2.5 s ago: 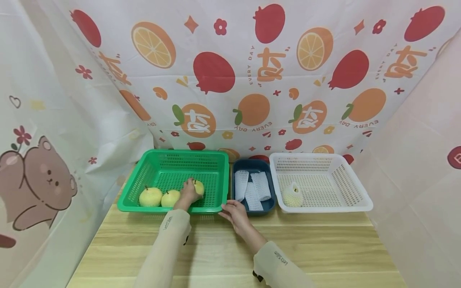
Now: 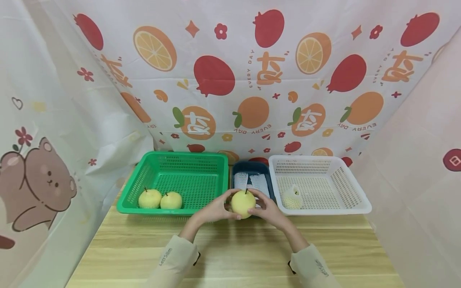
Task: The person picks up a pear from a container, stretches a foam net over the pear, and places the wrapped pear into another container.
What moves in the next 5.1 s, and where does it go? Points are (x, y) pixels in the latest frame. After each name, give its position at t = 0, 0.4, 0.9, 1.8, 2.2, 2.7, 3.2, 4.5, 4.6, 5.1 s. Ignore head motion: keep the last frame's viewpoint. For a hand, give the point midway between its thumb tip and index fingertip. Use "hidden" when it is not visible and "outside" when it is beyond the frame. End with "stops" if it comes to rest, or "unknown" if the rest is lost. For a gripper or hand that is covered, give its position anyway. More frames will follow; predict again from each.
yellow pear: (243, 203) (247, 212) (250, 223) (252, 234) (253, 237) stops
left hand: (230, 203) (233, 212) (236, 225) (239, 237) (239, 239) (239, 241) (228, 222) (223, 206) stops
right hand: (235, 200) (240, 209) (239, 223) (241, 235) (241, 237) (241, 239) (241, 239) (246, 203) (244, 201) (236, 194)

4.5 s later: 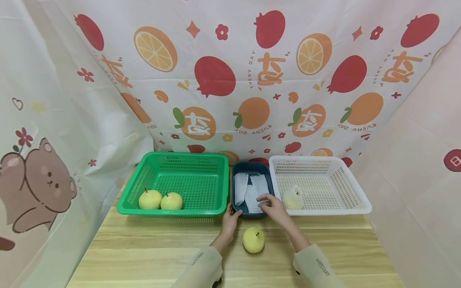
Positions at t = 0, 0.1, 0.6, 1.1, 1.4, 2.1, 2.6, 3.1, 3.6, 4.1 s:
white foam net: (241, 187) (241, 187) (241, 187) (241, 187) (241, 187) (250, 183) (256, 191) (252, 196) (254, 205) (250, 208)
left hand: (223, 207) (223, 207) (223, 207) (224, 208) (223, 208) (223, 208) (227, 215) (235, 213) (235, 212) (236, 208)
right hand: (247, 204) (245, 201) (237, 195) (233, 196) (233, 197) (245, 196) (249, 206) (246, 211) (244, 215) (249, 210)

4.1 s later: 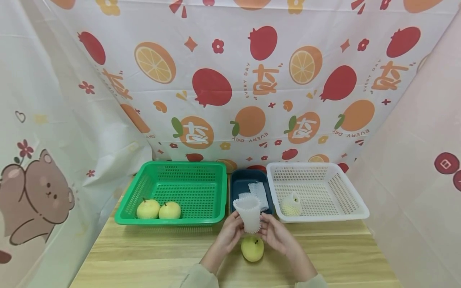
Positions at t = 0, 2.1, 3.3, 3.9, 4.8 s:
white foam net: (249, 214) (259, 238) (255, 243) stops
left hand: (234, 214) (240, 226) (234, 235) (232, 235) (230, 236)
right hand: (247, 216) (249, 226) (251, 236) stops

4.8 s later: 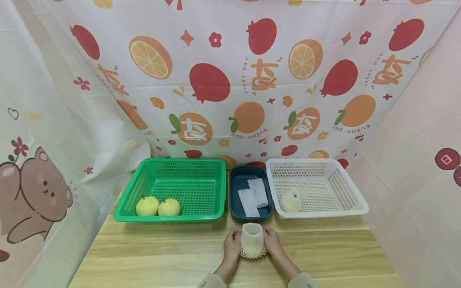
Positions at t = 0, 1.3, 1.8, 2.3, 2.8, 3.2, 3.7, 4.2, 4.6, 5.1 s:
left hand: (229, 232) (227, 235) (232, 240) (244, 242) (243, 245) (239, 248) (239, 244) (244, 244) (243, 246) (239, 238)
right hand: (248, 230) (251, 234) (251, 236) (242, 245) (241, 246) (241, 248) (242, 245) (243, 244) (243, 246) (244, 238)

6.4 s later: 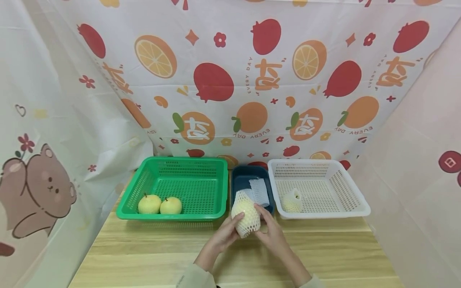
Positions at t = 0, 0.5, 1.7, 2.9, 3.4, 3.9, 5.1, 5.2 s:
yellow pear: (246, 215) (253, 215) (250, 219) (254, 218) (251, 219) (250, 219) (259, 221) (262, 218)
white foam net: (246, 214) (253, 215) (250, 219) (254, 218) (251, 219) (250, 219) (260, 220) (263, 216)
left hand: (231, 211) (230, 212) (230, 217) (230, 215) (230, 213) (233, 220) (241, 224) (242, 224)
right hand: (240, 218) (245, 214) (244, 216) (247, 211) (245, 214) (244, 216) (251, 215) (254, 212)

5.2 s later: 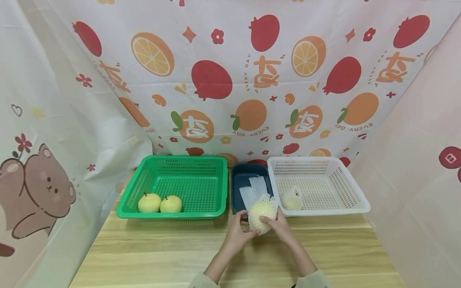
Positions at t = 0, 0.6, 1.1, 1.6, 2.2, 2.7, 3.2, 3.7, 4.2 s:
yellow pear: (262, 216) (292, 200) (299, 203) (303, 203) (307, 202) (315, 194) (319, 187) (312, 192) (310, 195)
white foam net: (263, 214) (293, 200) (300, 203) (305, 203) (309, 202) (316, 194) (320, 186) (312, 190) (310, 193)
left hand: (241, 222) (256, 219) (270, 217) (274, 213) (271, 206) stops
right hand: (254, 211) (285, 199) (294, 203) (299, 203) (302, 201) (308, 192) (309, 186) (301, 192) (301, 195)

